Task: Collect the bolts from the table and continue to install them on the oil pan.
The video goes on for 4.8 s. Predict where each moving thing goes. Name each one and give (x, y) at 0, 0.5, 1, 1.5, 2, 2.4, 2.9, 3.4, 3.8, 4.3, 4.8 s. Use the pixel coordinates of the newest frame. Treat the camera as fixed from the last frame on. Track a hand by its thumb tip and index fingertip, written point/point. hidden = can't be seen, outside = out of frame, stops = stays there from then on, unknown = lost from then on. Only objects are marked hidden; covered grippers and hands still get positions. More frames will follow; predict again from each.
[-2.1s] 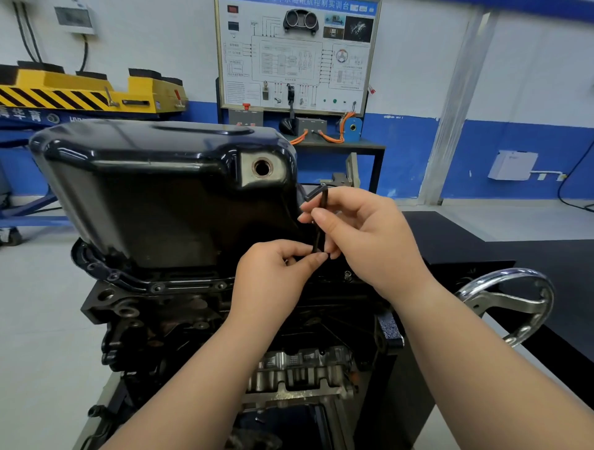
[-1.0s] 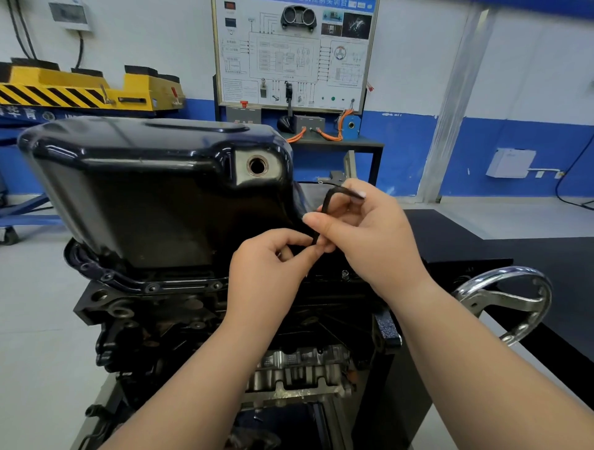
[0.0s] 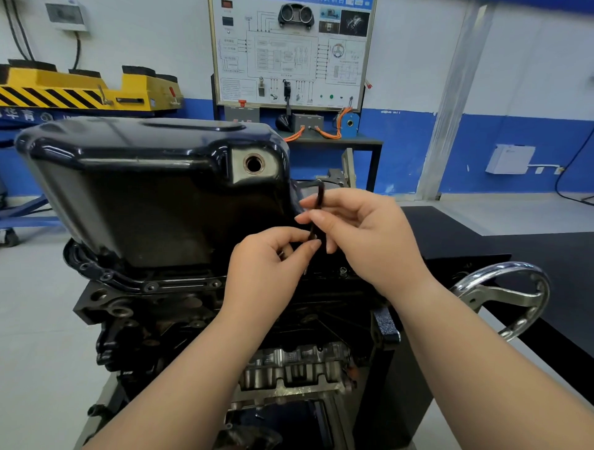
left hand: (319, 240)/(323, 238) (317, 241)/(320, 245) (317, 243)/(320, 249) (315, 243)/(317, 253) (316, 245)/(322, 252) (318, 245)/(315, 256) (317, 242)/(321, 246) (318, 241)/(318, 253) (323, 243)/(316, 249) (324, 248)/(316, 256) (326, 252)/(317, 257)
right hand: (312, 213)/(299, 202) (310, 219)/(294, 209) (313, 216)/(297, 202) (315, 218)/(298, 203) (306, 226)/(290, 205) (300, 228)/(296, 216) (304, 223)/(294, 211) (299, 223)/(297, 218) (297, 227)/(314, 224) (294, 232)/(315, 233) (297, 232)/(307, 235)

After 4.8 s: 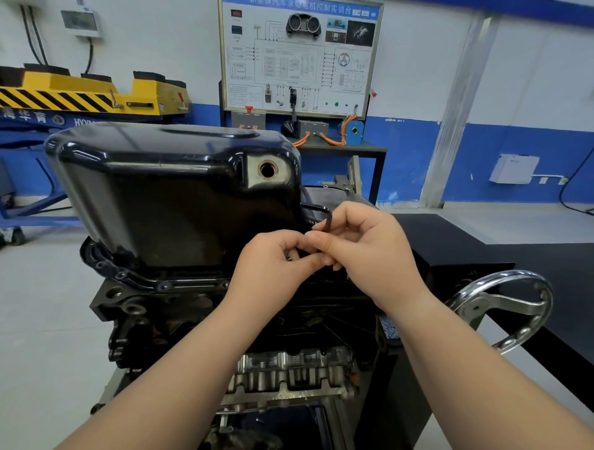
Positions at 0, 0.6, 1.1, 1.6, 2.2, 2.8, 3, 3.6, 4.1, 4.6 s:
black L-shaped hex key: (328, 225) (334, 213) (334, 204) (333, 205) (261, 266) (269, 301) (306, 290) (330, 234) (325, 242) (296, 235)
small socket-head bolt: hidden hidden hidden hidden hidden hidden (269, 289) (255, 268) (259, 269) (265, 270)
handful of metal bolts: hidden hidden hidden (266, 285) (252, 305) (255, 332) hidden hidden hidden hidden
left hand: (334, 256)/(325, 260) (330, 253)/(327, 260) (329, 249)/(327, 259) (263, 224)/(303, 242) (241, 238)/(282, 261) (247, 267)/(283, 295) (269, 289)/(279, 294) (266, 270)/(264, 262) (268, 269)/(266, 265) (270, 270)/(271, 269)
right hand: (306, 236)/(317, 239) (316, 195)/(353, 229) (326, 183)/(349, 226) (316, 196)/(311, 233) (244, 287)/(252, 300) (259, 309)/(258, 322) (281, 292)/(269, 309) (332, 236)/(301, 250) (346, 237)/(326, 231) (298, 220)/(290, 236)

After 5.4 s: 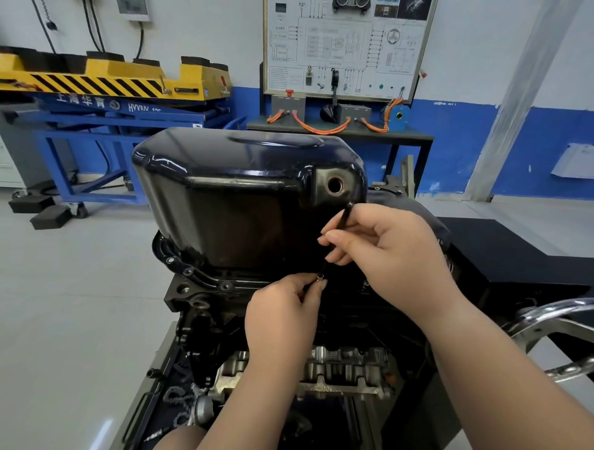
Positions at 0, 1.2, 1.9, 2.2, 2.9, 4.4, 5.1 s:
black L-shaped hex key: (340, 228) (341, 234) (344, 239) (334, 245) (326, 227) (330, 231) (336, 233)
left hand: (326, 275)/(321, 267) (323, 273)/(319, 270) (323, 272)/(320, 275) (322, 276)/(320, 272) (330, 263)/(325, 267) (331, 259)/(324, 276) (334, 256)/(325, 277)
right hand: (328, 232)/(319, 233) (328, 246)/(313, 234) (328, 252)/(314, 248) (310, 254)/(322, 263) (333, 220)/(319, 195) (312, 241)/(322, 243) (317, 246)/(326, 246)

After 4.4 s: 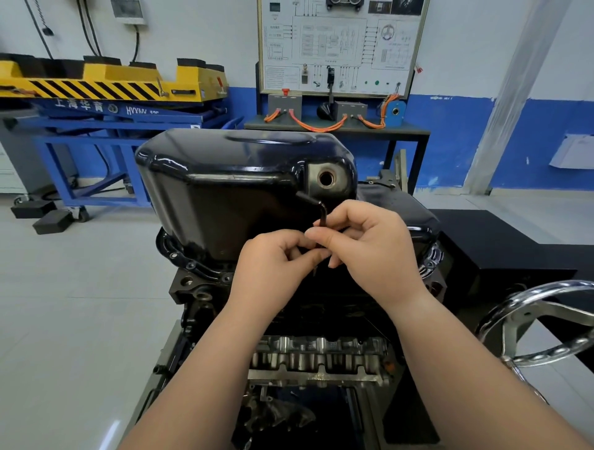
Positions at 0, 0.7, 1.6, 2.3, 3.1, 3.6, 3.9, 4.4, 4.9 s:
left hand: (326, 249)/(319, 264) (329, 246)/(320, 265) (334, 246)/(333, 258) (326, 241)/(328, 262) (330, 248)/(328, 265) (328, 246)/(325, 268) (330, 246)/(334, 261) stops
right hand: (307, 232)/(316, 233) (312, 236)/(320, 236) (314, 233)/(317, 231) (317, 238)/(305, 223) (310, 240)/(320, 240) (313, 239)/(312, 239) (320, 235)/(316, 231) (315, 236)/(323, 235) (314, 236)/(320, 233)

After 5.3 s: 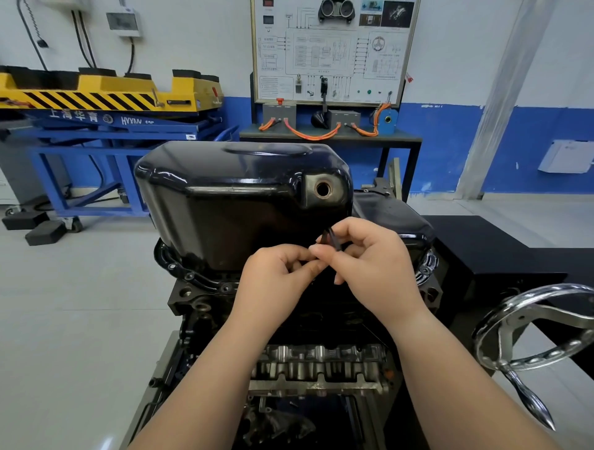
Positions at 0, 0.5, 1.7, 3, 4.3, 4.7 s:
black L-shaped hex key: (327, 239) (327, 240) (318, 237) (320, 225) (333, 237) (322, 229)
left hand: (325, 256)/(324, 275) (323, 258)/(320, 276) (323, 255)/(329, 271) (327, 259)/(331, 268) (324, 260)/(333, 253) (242, 264)/(267, 273)
right hand: (313, 247)/(316, 244) (311, 247)/(319, 249) (316, 247)/(306, 238) (312, 243)/(316, 220) (316, 242)/(330, 206) (318, 241)/(317, 183)

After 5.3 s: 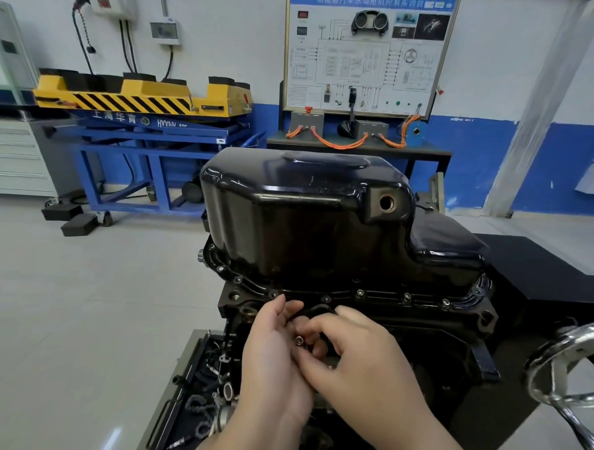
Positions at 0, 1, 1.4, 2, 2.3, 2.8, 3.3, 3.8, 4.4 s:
black L-shaped hex key: (320, 309) (346, 298) (367, 290) (406, 276) (406, 292) (404, 294) (406, 299) (413, 285) (373, 259)
small socket-head bolt: (300, 341) (323, 332) (312, 296) (328, 289) (317, 288) (316, 287) (313, 290) (324, 290) (328, 289)
left hand: (285, 294)/(304, 305) (330, 331)/(339, 313) (322, 301)/(321, 289) (333, 291)/(336, 283) (323, 290)/(323, 286) (324, 291)/(321, 285) (318, 292)/(317, 283) (327, 295)/(332, 293) (329, 294)/(328, 291)
right hand: (290, 352)/(290, 325) (324, 327)/(322, 333) (361, 302)/(333, 284) (394, 289)/(383, 284) (405, 284)/(394, 281) (426, 282)/(409, 276) (424, 286)/(409, 282) (429, 280)/(413, 272) (381, 245)/(364, 251)

